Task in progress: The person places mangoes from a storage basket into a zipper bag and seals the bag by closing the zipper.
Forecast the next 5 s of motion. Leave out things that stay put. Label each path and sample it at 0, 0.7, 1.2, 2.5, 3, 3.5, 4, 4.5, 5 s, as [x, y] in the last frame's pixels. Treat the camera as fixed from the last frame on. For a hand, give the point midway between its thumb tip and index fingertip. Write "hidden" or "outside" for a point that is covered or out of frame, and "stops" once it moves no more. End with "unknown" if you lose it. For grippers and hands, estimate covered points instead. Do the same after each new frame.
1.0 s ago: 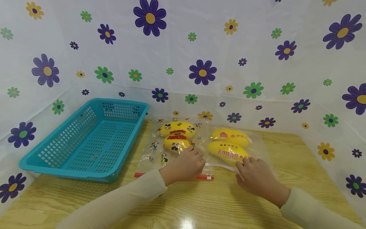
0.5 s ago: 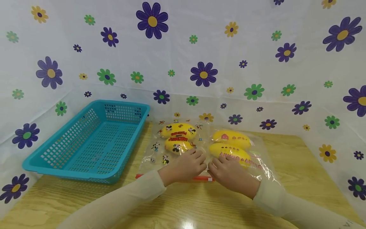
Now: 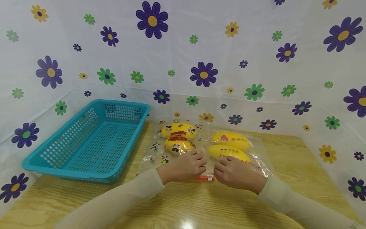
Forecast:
left hand: [194, 165] [200, 164] [197, 164] [196, 160] [202, 159] [198, 158] [195, 154] [194, 152] [195, 148]
right hand: [208, 168] [211, 169] [209, 168] [225, 173] [226, 174] [226, 179] [229, 183] [231, 189] [235, 194]

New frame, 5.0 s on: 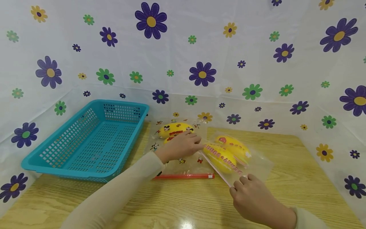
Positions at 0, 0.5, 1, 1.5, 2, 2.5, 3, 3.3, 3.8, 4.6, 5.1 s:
clear zipper bag with pink lettering holding two mangoes: [233, 156] [235, 158] [236, 159] [233, 161] [234, 160] [233, 161] [232, 160] [231, 161] [231, 160] [240, 152] [247, 148]
left hand: [194, 148] [198, 141] [198, 133] [192, 144] [197, 138] [190, 142] [190, 159] [191, 157] [191, 155] [199, 144] [205, 141]
right hand: [233, 192] [223, 195] [209, 188] [201, 186] [200, 184] [196, 186] [198, 178] [228, 141] [245, 149] [256, 147] [263, 145]

